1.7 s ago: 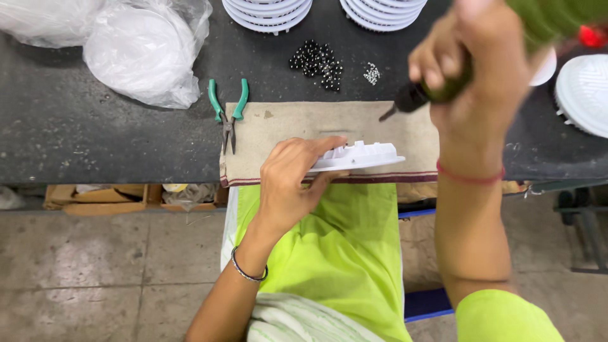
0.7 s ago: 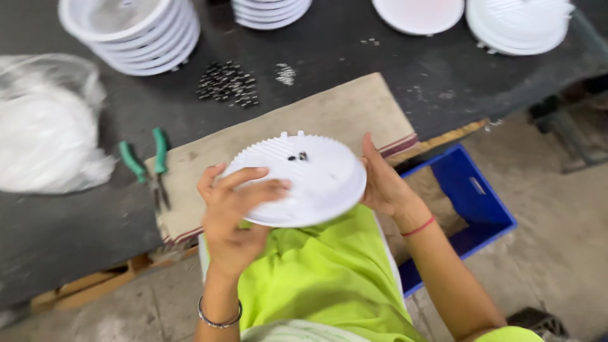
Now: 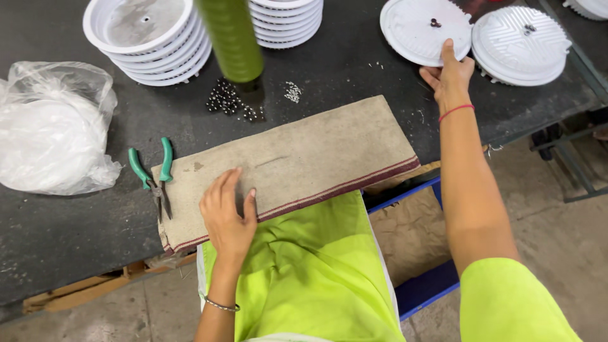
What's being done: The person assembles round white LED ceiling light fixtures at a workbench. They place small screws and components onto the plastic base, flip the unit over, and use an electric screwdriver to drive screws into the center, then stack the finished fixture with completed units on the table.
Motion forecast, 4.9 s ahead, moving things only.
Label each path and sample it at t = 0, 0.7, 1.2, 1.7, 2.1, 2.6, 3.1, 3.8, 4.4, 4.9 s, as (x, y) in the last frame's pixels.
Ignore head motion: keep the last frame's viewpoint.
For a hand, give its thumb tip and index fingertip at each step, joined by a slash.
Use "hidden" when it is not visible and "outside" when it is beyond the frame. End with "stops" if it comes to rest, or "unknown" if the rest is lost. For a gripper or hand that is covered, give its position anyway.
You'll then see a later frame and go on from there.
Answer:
green electric screwdriver: (230, 36) (230, 36) (230, 36) (230, 36) (230, 36) (230, 36) (258, 80) (197, 110) (182, 113) (179, 123)
white round ribbed fixture base: (139, 19) (139, 19) (146, 21) (93, 56) (236, 160) (272, 175) (275, 165) stops
left hand: (251, 193)/(237, 171) (245, 169)/(224, 147) (148, 31)/(149, 23) outside/(6, 52) (177, 177)/(189, 173) (245, 185)/(190, 166) (315, 205)/(246, 157) (323, 210)/(252, 159) (326, 210)/(252, 160) (328, 204)/(254, 156)
right hand: (450, 24)/(447, 35) (403, 47)/(399, 47) (367, 73)/(361, 75) (364, 73)/(360, 76) (329, 112)/(323, 112) (356, 78)/(357, 77) outside/(344, 7) (298, 67)/(312, 88) (303, 68)/(314, 95) (301, 59)/(311, 90)

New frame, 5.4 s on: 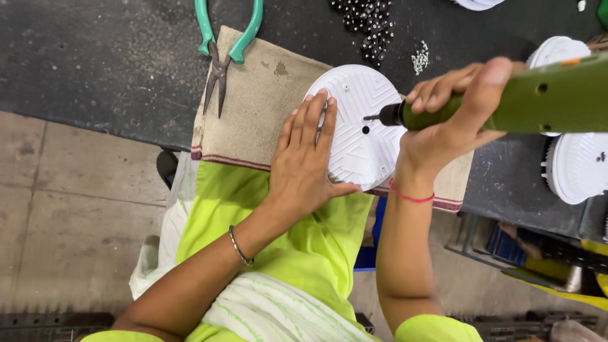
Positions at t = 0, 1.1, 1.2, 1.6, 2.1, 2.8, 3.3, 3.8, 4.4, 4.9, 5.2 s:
green electric screwdriver: (532, 99) (576, 46) (585, 56) (533, 141) (525, 151) (525, 149) (522, 148) (527, 125) (497, 71) (503, 67) (506, 70)
small black cable clamp: hidden hidden hidden hidden hidden (368, 105) (366, 117) stops
left hand: (355, 194)/(329, 99) (351, 176)/(324, 81) (347, 171)/(324, 79) outside outside (339, 98)/(347, 92) (339, 112)/(348, 106) (327, 117)/(350, 106) (329, 127)/(355, 109) stops
right hand: (499, 69)/(466, 91) (565, 30)/(534, 58) (580, 40)/(566, 58) (550, 124)/(539, 126) (526, 135)/(519, 145) (526, 132)/(517, 146) (521, 133)/(513, 149) (517, 114)/(509, 128) (478, 55)/(463, 77) (473, 50)/(458, 70) (471, 51)/(464, 64)

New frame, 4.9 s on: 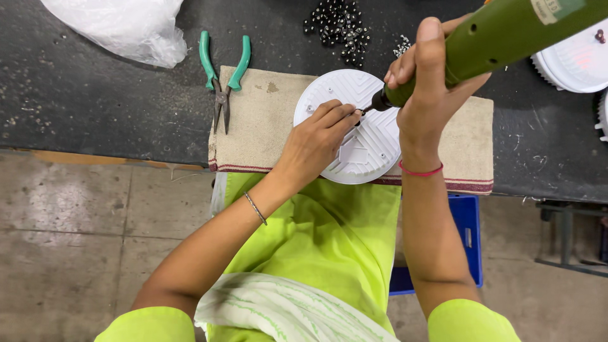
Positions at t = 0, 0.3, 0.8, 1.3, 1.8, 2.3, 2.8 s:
green electric screwdriver: (499, 36) (502, 37) (525, 39) (515, 31) (498, 27) (464, 23) hidden
white round ribbed fixture base: (351, 126) (351, 126) (351, 126) (351, 126) (351, 126) (351, 126) (331, 139)
small black cable clamp: (360, 114) (361, 114) (359, 112) (359, 112) (359, 112) (359, 112) (342, 121)
left hand: (338, 133)/(356, 112) (338, 134)/(357, 114) (341, 125)/(352, 99) (339, 119)/(327, 77) (338, 122)/(325, 72) (327, 174)/(314, 163) (305, 174)/(302, 163)
right hand: (431, 25)/(428, 47) (431, 27)/(431, 41) (450, 27)/(448, 40) (439, 25)/(436, 40) (411, 32)/(420, 41) (516, 63)/(435, 46) (435, 85)/(414, 90)

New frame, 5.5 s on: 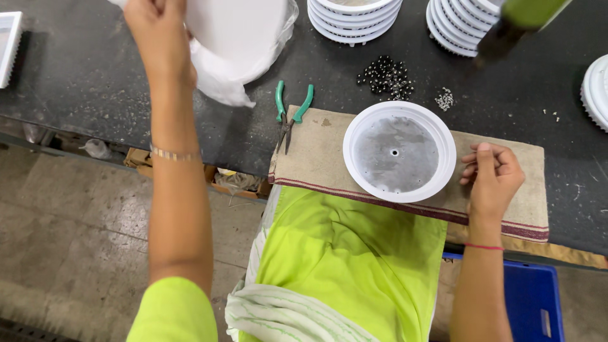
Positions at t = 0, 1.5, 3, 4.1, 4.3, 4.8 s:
white round ribbed fixture base: (399, 152) (399, 152) (399, 152) (399, 152) (396, 152) (370, 163)
white round diffuser cover: hidden (354, 196) (394, 164) (395, 154) (394, 154) (367, 165)
right hand: (482, 145)/(474, 149) (397, 220)/(400, 201) (446, 182)/(449, 174) (437, 176)/(445, 157) (449, 174)/(461, 160) (404, 206)/(424, 175)

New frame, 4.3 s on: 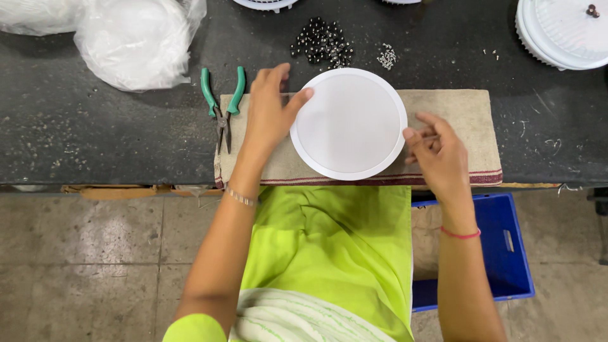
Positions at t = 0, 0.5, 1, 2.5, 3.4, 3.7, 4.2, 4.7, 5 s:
white round ribbed fixture base: (349, 123) (323, 142) (347, 147) (334, 172) stops
white round diffuser cover: (349, 123) (323, 141) hidden hidden hidden hidden hidden hidden hidden
left hand: (311, 92)/(291, 67) (310, 119)/(282, 94) (329, 164)/(334, 103) (326, 195)/(328, 178) (332, 198)/(329, 183) (326, 199)/(329, 185) (313, 201)/(329, 187) (311, 201)/(327, 187) (304, 202)/(327, 186)
right hand: (405, 133)/(415, 115) (367, 176)/(382, 139) (368, 164)/(385, 114) (351, 194)/(349, 160) (353, 196)/(349, 164) stops

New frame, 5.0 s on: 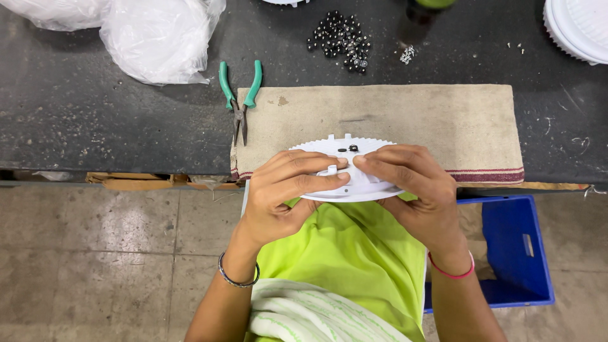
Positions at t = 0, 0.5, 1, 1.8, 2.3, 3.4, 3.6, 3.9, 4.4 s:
white round ribbed fixture base: (347, 169) (345, 170) (346, 170) (345, 171) (347, 170) (349, 166) (348, 166) (349, 166) (361, 154)
small black cable clamp: (353, 148) (352, 148) (351, 149) (353, 150) (353, 149) (354, 146) (354, 145) (354, 145) (356, 135)
left hand: (317, 196)/(341, 180) (311, 198)/(338, 180) (330, 193)/(336, 183) (325, 194)/(337, 183) (324, 194)/(338, 182) (328, 191)/(343, 177) (327, 191)/(342, 176) (328, 190)/(344, 175) (334, 170)/(346, 155)
right hand: (366, 194)/(362, 160) (365, 195)/(359, 162) (365, 194)/(359, 163) (364, 195)/(359, 163) (366, 194)/(362, 161) (368, 188)/(364, 154) (371, 189)/(365, 154) (370, 187)/(365, 153) (373, 170)/(387, 133)

